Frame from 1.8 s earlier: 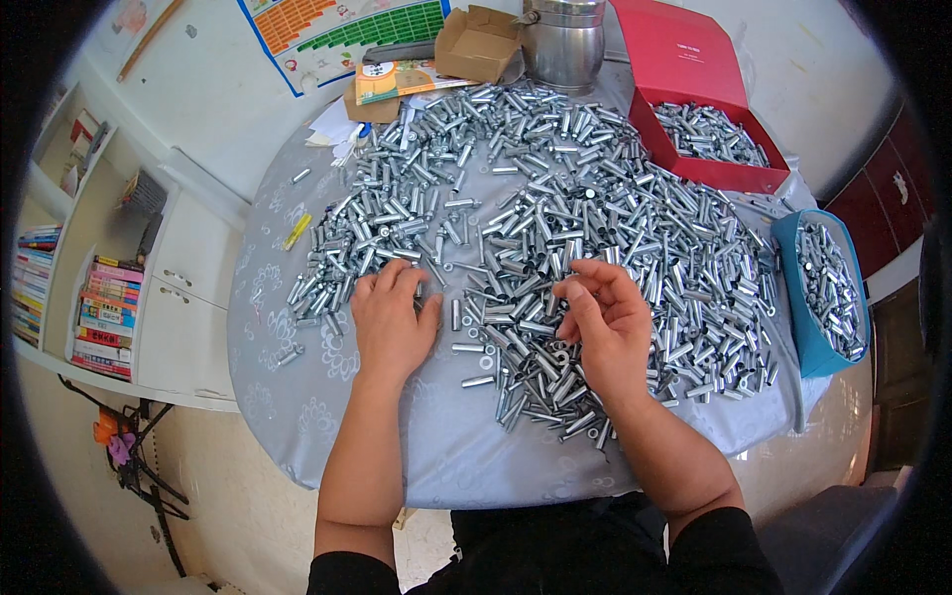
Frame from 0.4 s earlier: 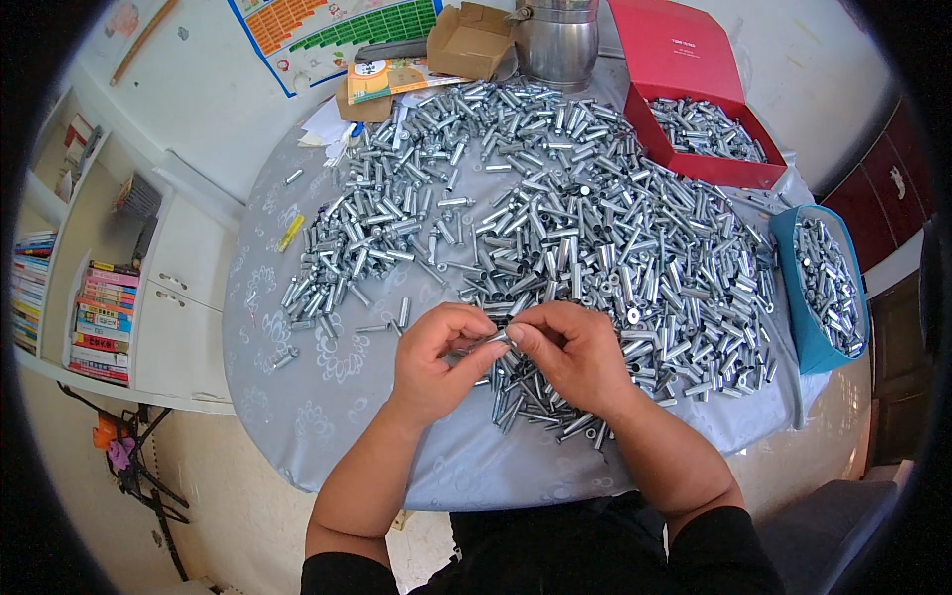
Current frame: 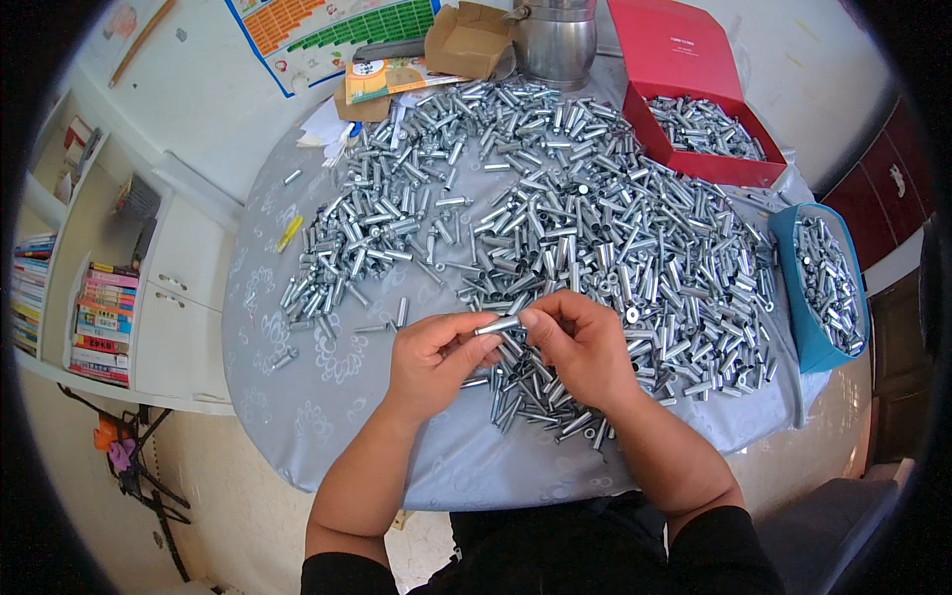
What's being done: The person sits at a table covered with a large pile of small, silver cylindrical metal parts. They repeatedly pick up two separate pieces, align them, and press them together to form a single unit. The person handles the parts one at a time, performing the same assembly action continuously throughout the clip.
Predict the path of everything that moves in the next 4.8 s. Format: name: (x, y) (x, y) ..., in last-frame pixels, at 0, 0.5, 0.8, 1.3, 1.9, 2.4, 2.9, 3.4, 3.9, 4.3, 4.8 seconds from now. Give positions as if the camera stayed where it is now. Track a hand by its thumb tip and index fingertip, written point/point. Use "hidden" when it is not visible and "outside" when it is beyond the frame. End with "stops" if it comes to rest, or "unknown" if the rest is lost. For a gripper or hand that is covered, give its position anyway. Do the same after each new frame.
left hand: (487, 338)/(491, 316) (487, 335)/(495, 321) (474, 326)/(487, 340) (471, 323)/(485, 341) unknown
right hand: (526, 319)/(527, 321) (521, 329)/(522, 325) (519, 327)/(515, 311) (516, 341)/(514, 323) (515, 334)/(515, 309) (516, 333)/(514, 312) (518, 331)/(514, 315) (516, 332)/(515, 309) (518, 331)/(515, 311) (525, 318)/(527, 291) (530, 314)/(531, 294)

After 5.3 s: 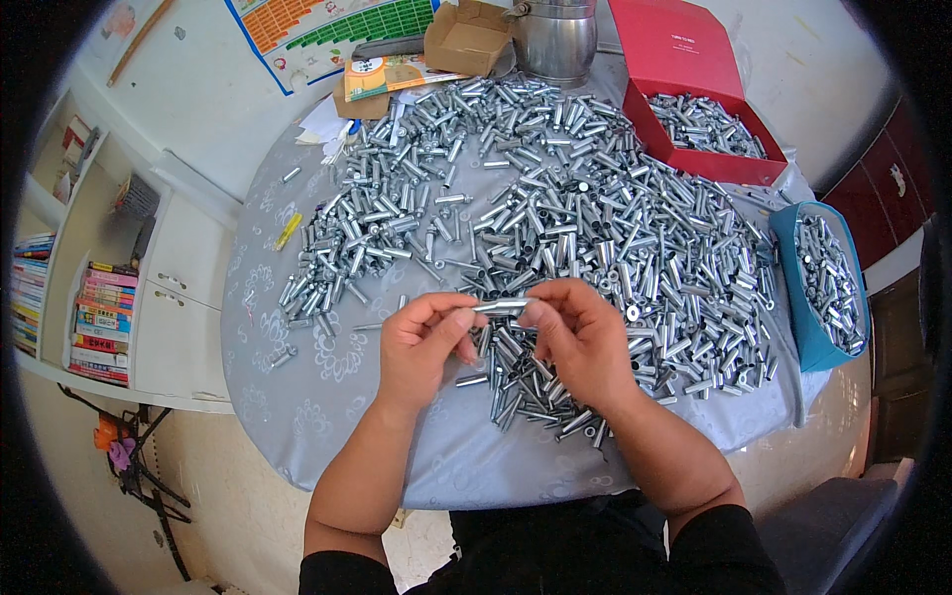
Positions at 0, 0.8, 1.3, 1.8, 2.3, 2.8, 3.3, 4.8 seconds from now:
silver sleeve anchor bolt: hidden hidden hidden hidden hidden (389, 285) (430, 319) (496, 324)
left hand: (465, 316)/(473, 303) (399, 287)/(405, 277) (399, 298)/(393, 284) (366, 311)/(362, 313) (376, 285)/(349, 250) (393, 298)/(387, 280) (425, 330)/(425, 315) (475, 336)/(480, 323)
right hand: (531, 312)/(531, 301) (542, 299)/(545, 302) (593, 275)/(594, 264) (570, 281)/(567, 279) (558, 294)/(553, 286) (549, 296)/(547, 290) (547, 296)/(545, 293) (519, 329)/(517, 323)

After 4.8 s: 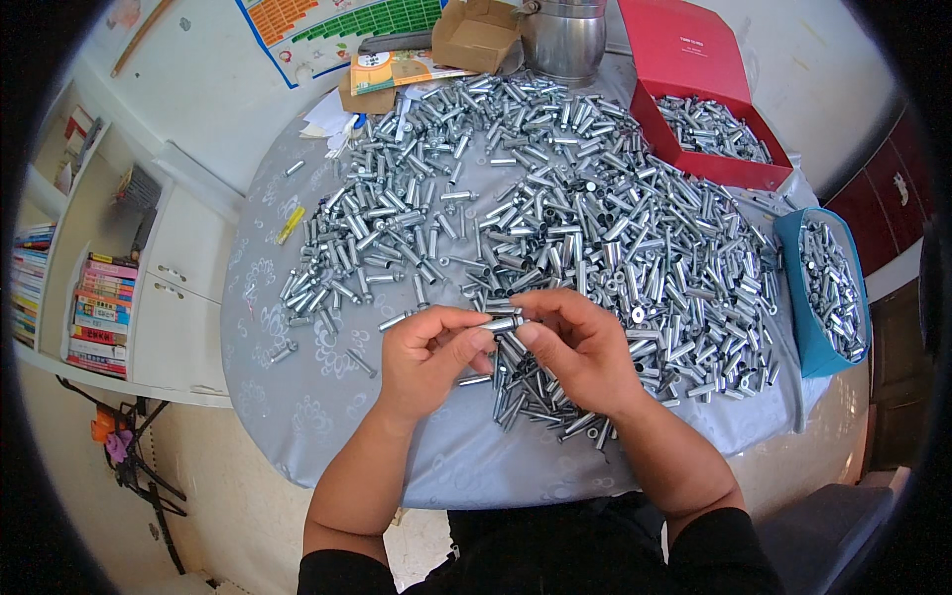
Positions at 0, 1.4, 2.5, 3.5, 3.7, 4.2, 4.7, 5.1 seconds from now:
silver sleeve anchor bolt: (501, 323) (498, 360) (500, 322) (494, 321) stops
left hand: (480, 334)/(485, 321) (485, 373)/(490, 353) (474, 324)/(484, 317) (465, 323)/(480, 308) stops
right hand: (525, 329)/(522, 323) (526, 373)/(523, 342) (524, 329)/(519, 318) (515, 333)/(511, 312) (514, 332)/(508, 313) (515, 327)/(512, 305) (522, 318)/(516, 296) (521, 323)/(520, 285)

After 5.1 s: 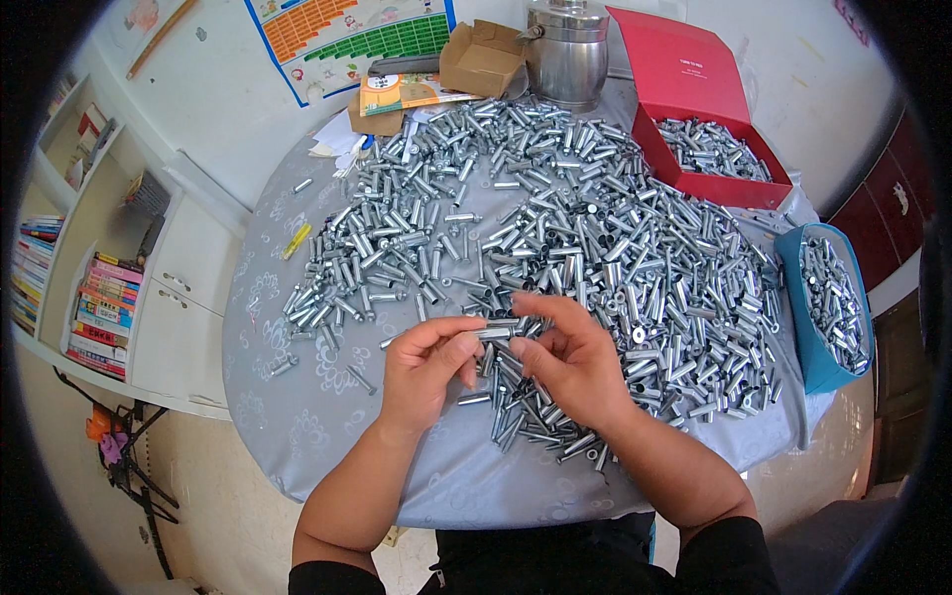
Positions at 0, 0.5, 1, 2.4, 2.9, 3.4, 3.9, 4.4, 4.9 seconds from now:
silver sleeve anchor bolt: (388, 297) (388, 297) (388, 297) (405, 297) (500, 332) stops
left hand: (465, 338)/(480, 324) (472, 341)/(478, 328) (466, 340)/(468, 330) (401, 308)/(390, 298) (486, 342)/(485, 325) (477, 330)/(479, 323) stops
right hand: (520, 342)/(520, 305) (515, 347)/(513, 322) (522, 337)/(520, 317) (542, 316)/(542, 298) (527, 331)/(523, 331) (527, 334)/(525, 317) (522, 342)/(522, 322) stops

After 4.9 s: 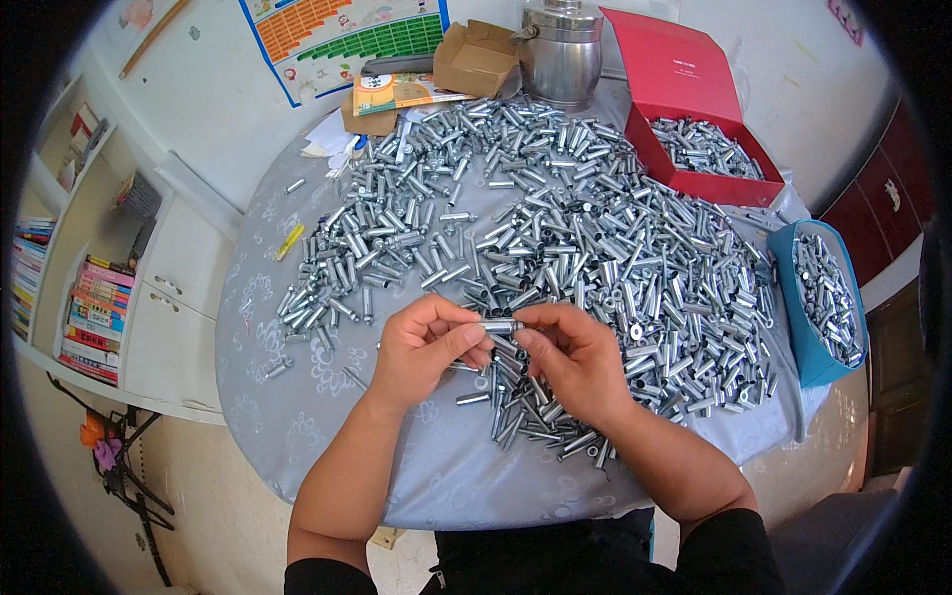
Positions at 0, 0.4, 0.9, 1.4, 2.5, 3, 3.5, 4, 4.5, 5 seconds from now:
silver sleeve anchor bolt: (367, 303) (367, 303) (367, 303) (367, 303) (367, 303) (367, 303) (379, 297) (390, 291) (493, 335) (496, 330)
right hand: (520, 342)/(520, 319) (521, 338)/(522, 314) (523, 336)/(524, 314) (523, 336)/(524, 313) (520, 343)/(522, 319) (550, 311)/(564, 273) (554, 314)/(562, 305) (555, 318)/(567, 276) (521, 339)/(520, 330) (519, 343)/(521, 316)

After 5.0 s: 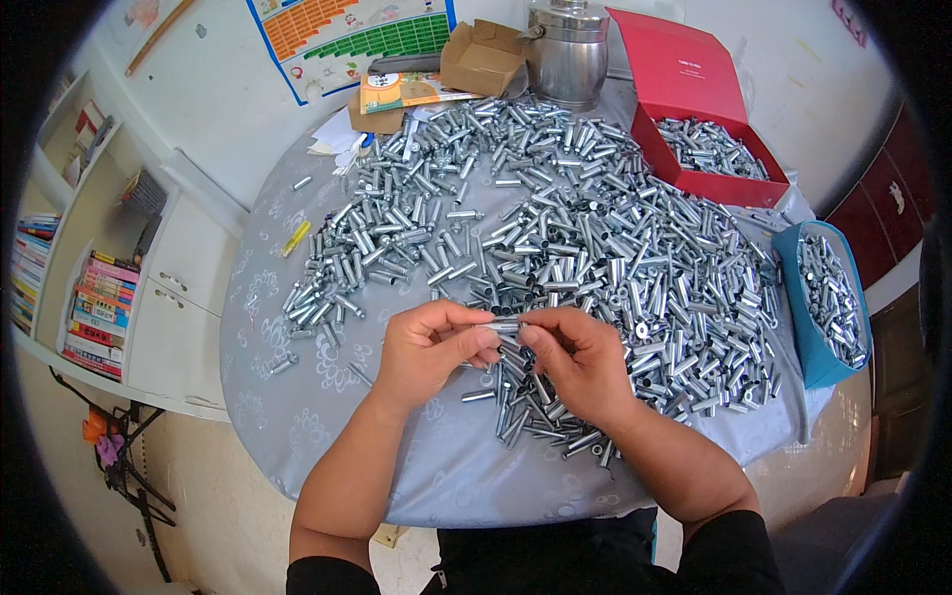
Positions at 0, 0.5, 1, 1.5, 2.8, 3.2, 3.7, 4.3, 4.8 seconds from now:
silver sleeve anchor bolt: (503, 326) (504, 324) (504, 324) (505, 325) (506, 322) (501, 319) (502, 322) (480, 301) (490, 323)
left hand: (484, 332)/(487, 318) (485, 332)/(489, 319) (484, 330)/(488, 320) (482, 329)/(486, 319) (479, 324)/(485, 312) (480, 332)/(489, 312) (480, 334)/(486, 316) (458, 313)/(459, 299) (470, 328)/(474, 315)
right hand: (525, 340)/(528, 314) (524, 341)/(528, 314) (526, 341)/(527, 316) (526, 339)/(526, 318) (528, 339)/(527, 311) (525, 345)/(524, 311) (522, 348)/(525, 315) (569, 307)/(588, 278) (545, 328)/(549, 310)

